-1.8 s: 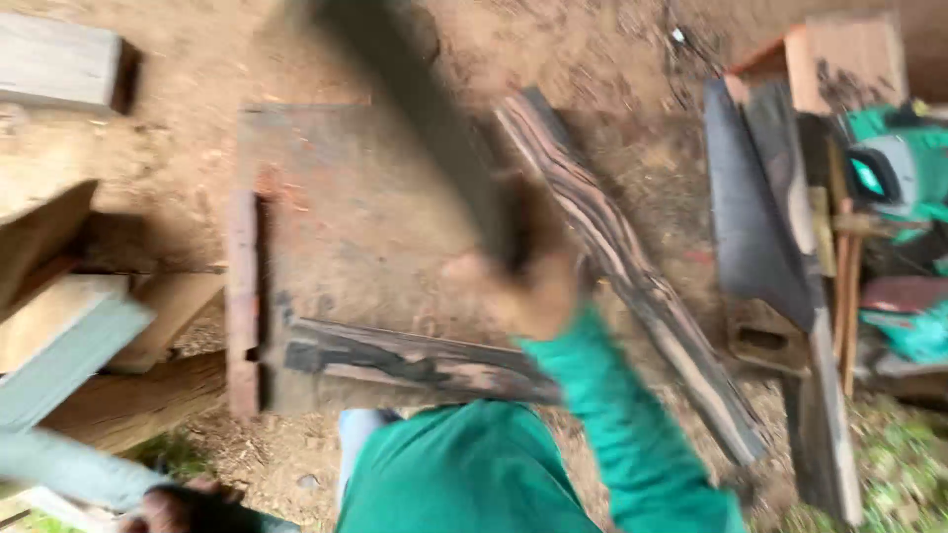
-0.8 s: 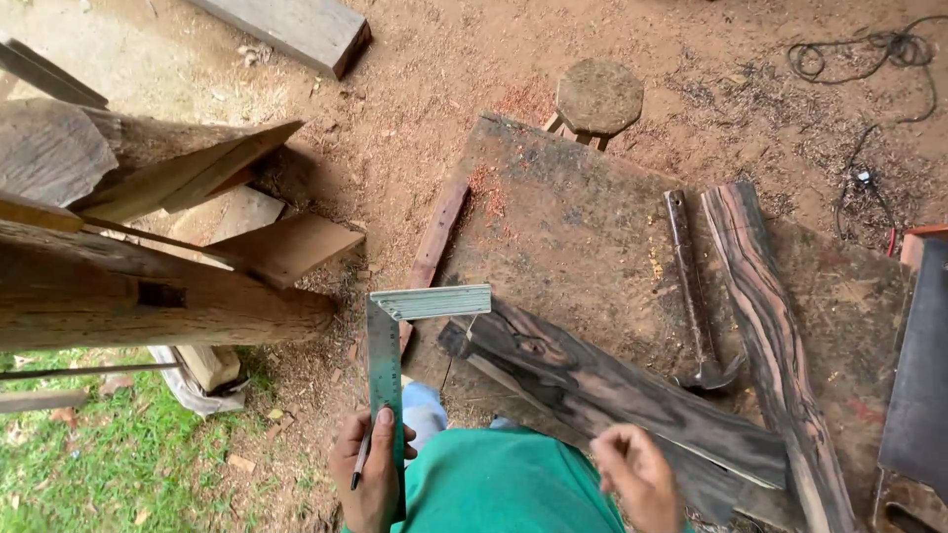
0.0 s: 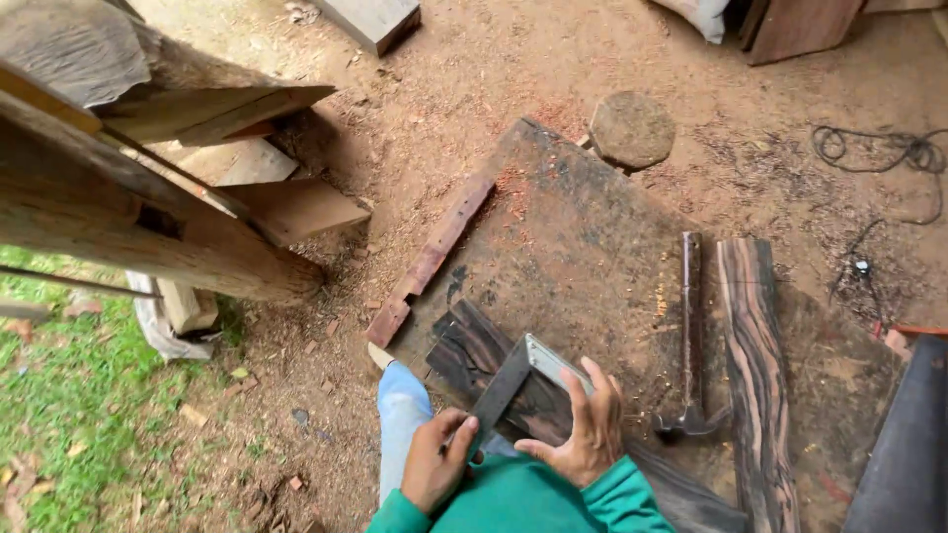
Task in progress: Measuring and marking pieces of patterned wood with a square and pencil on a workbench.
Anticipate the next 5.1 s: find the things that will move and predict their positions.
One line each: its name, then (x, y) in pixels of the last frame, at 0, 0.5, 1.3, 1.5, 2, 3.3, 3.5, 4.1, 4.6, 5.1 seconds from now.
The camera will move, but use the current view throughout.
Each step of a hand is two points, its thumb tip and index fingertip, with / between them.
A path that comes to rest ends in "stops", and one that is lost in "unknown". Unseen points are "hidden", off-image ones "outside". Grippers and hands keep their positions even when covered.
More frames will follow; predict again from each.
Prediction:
metal try square: (511, 378) (512, 359) (522, 373) (510, 358) (509, 350) (517, 331) (514, 336) (505, 349) (416, 343) (333, 355)
pencil: hidden hidden (465, 422) (460, 419) (458, 417) (458, 386) (443, 405) hidden hidden hidden
dark patterned plank with notched end and pale patch: (585, 437) (585, 437) (585, 437) (585, 437) (585, 437) (585, 437) (585, 437) (585, 437) (570, 424) (588, 422)
left hand: (475, 422)/(476, 434) (386, 386)/(390, 384) (485, 420)/(490, 436) (479, 416)/(488, 427) (477, 417)/(487, 424) (475, 376)/(475, 364) (464, 393)/(464, 383) (448, 408)/(444, 410) (389, 419)/(395, 429) (326, 423)/(334, 442)
right hand: (519, 440)/(577, 367) (567, 363)/(578, 331) (493, 453)/(514, 406) (483, 461)/(490, 380) (490, 448)/(484, 384) (493, 439)/(486, 381) (496, 441)/(485, 382) (500, 442)/(486, 380) (544, 476)/(585, 393) (589, 443)/(609, 396)

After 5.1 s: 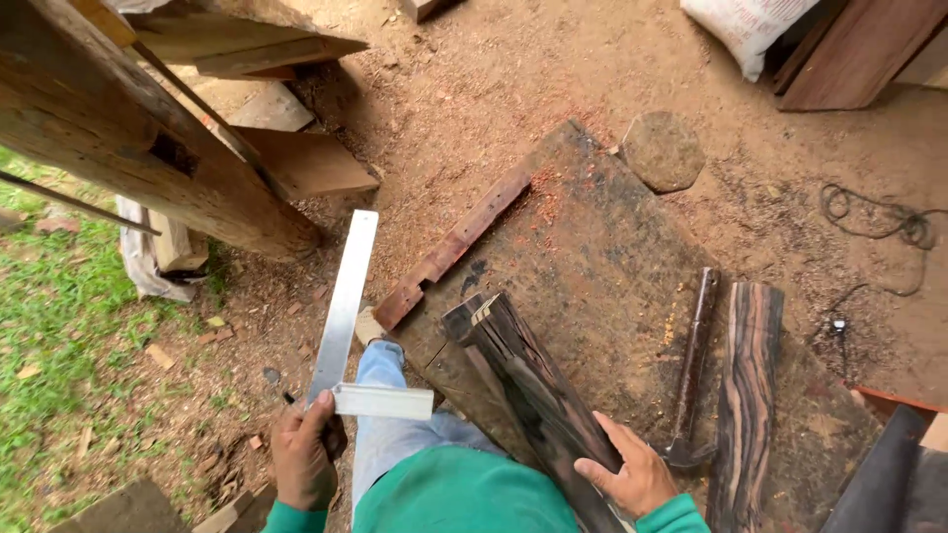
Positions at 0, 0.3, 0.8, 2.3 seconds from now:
metal try square: (338, 329) (346, 335) (356, 333) (355, 349)
dark patterned plank with notched end and pale patch: (575, 437) (580, 430) (564, 430) (565, 463)
left hand: (320, 397)/(324, 417) (331, 401)/(337, 419) (339, 392)/(344, 414) (336, 406)/(342, 423)
right hand: (579, 459)/(602, 416) (585, 456)/(602, 412) (571, 477)/(604, 417) (557, 480)/(581, 440)

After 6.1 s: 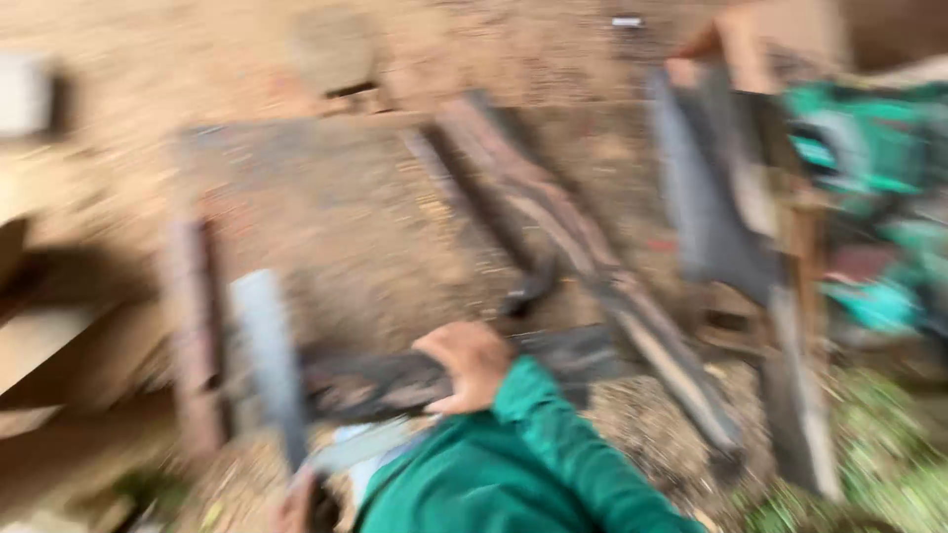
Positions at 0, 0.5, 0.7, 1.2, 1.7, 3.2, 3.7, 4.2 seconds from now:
metal try square: hidden (362, 357) (358, 352) (312, 385) (284, 386) (276, 379) (256, 380) (252, 370)
pencil: hidden hidden hidden hidden hidden (308, 458) (321, 465) (227, 462)
dark patterned plank with notched end and pale patch: (467, 373) (400, 380) stops
right hand: (432, 414)/(417, 344) (418, 456)/(403, 415) (428, 447)/(405, 402) (412, 456)/(366, 415) (385, 421)/(365, 396) (324, 449)/(273, 406) (324, 446)/(276, 403) (333, 442)/(281, 399)

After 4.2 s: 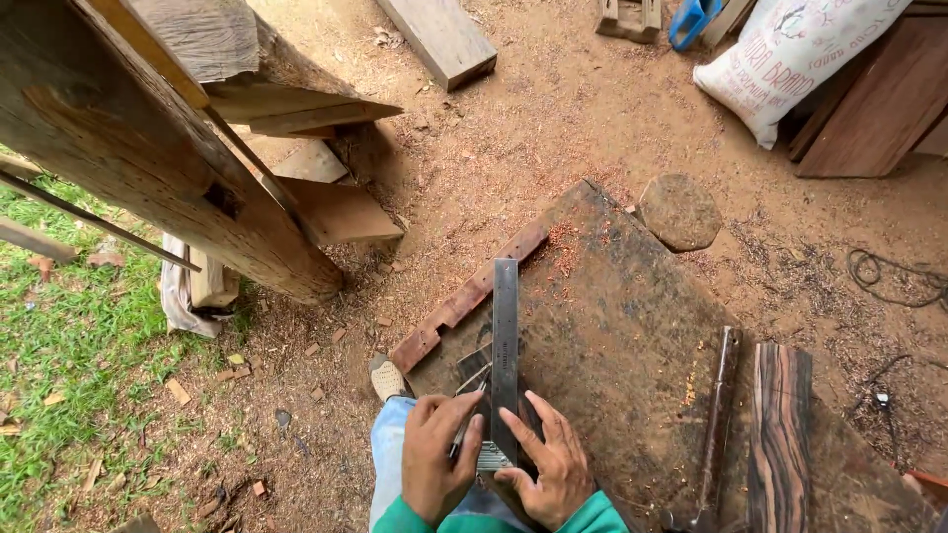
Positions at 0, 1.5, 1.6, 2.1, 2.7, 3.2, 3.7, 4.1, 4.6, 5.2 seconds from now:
metal try square: (505, 370) (507, 373) (507, 375) (507, 373) (352, 376) (362, 419) (352, 404) (360, 405) (359, 404) (364, 395)
pencil: (465, 422) (476, 420) (475, 421) (402, 435) (325, 450) (337, 486) (327, 472) (342, 479) (339, 470) (343, 462)
dark patterned plank with notched end and pale patch: (560, 477) (560, 477) (560, 477) (560, 477) (561, 473) (569, 496) (578, 494) (567, 507) (582, 521) (591, 516)
left hand: (475, 422)/(476, 396) (492, 418)/(493, 393) (489, 417)/(488, 392) (483, 456)/(483, 439) (347, 441)/(345, 439) (347, 467)/(354, 470) (338, 454)/(350, 461) (350, 455)/(359, 457) (347, 450)/(359, 456) (353, 438)/(364, 450)
right hand: (497, 479)/(507, 412) (499, 478)/(510, 412) (499, 478)/(510, 411) (498, 475)/(510, 409) (499, 470)/(536, 393) outside/(613, 469) outside/(613, 472) outside/(631, 508) outside/(648, 530) outside/(647, 516)

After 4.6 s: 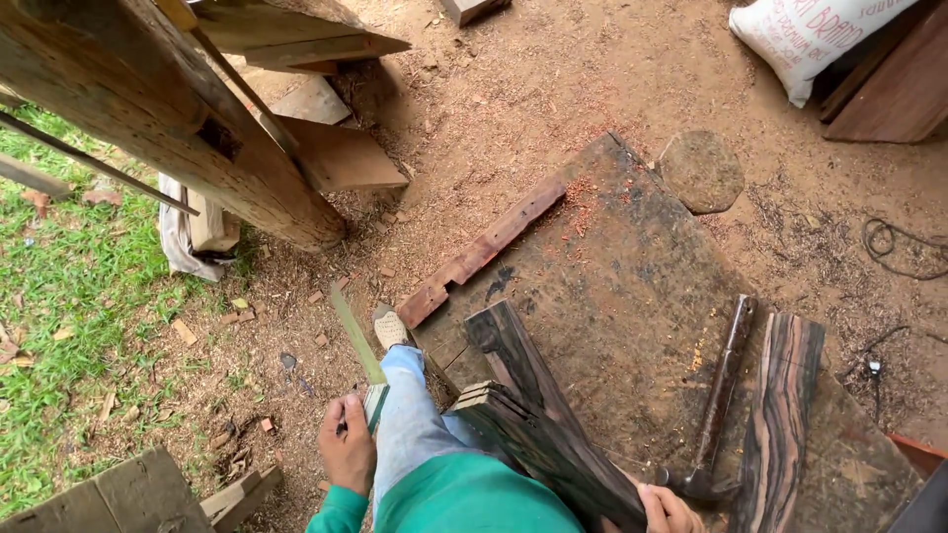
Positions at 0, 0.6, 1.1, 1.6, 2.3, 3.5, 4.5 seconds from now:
metal try square: (364, 355) (369, 347) (379, 342) (370, 343) (359, 360) (361, 336) (452, 219)
pencil: (345, 417) (349, 410) (358, 403) (356, 401) (347, 412) (362, 384) (423, 242)
dark patterned plank with notched end and pale patch: (578, 471) (589, 468) (582, 464) (579, 472) (566, 483) (567, 453) (605, 482)
left hand: (353, 399)/(364, 405) (358, 389)/(369, 400) (367, 384)/(376, 390) (362, 385)/(374, 394) (353, 396)/(364, 415) (369, 384)/(380, 381) (470, 278)/(443, 261)
right hand: (614, 515)/(642, 484) (607, 496)/(645, 474) (602, 503)/(639, 470) (607, 509)/(617, 469) (561, 515)/(587, 457) (550, 483)/(588, 430) (587, 513)/(648, 466)

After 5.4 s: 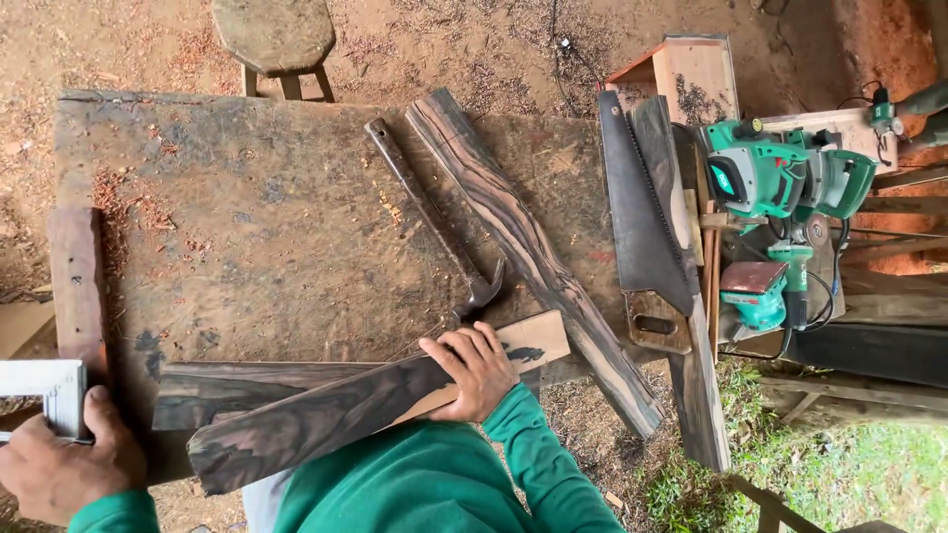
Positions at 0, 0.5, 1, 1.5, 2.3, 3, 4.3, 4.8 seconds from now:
metal try square: (30, 379) (33, 374) (37, 369) (1, 372) outside (3, 371) stops
dark patterned plank with notched end and pale patch: (388, 400) (388, 394) (386, 380) (421, 375) (419, 364) (419, 364) (418, 368) (422, 375)

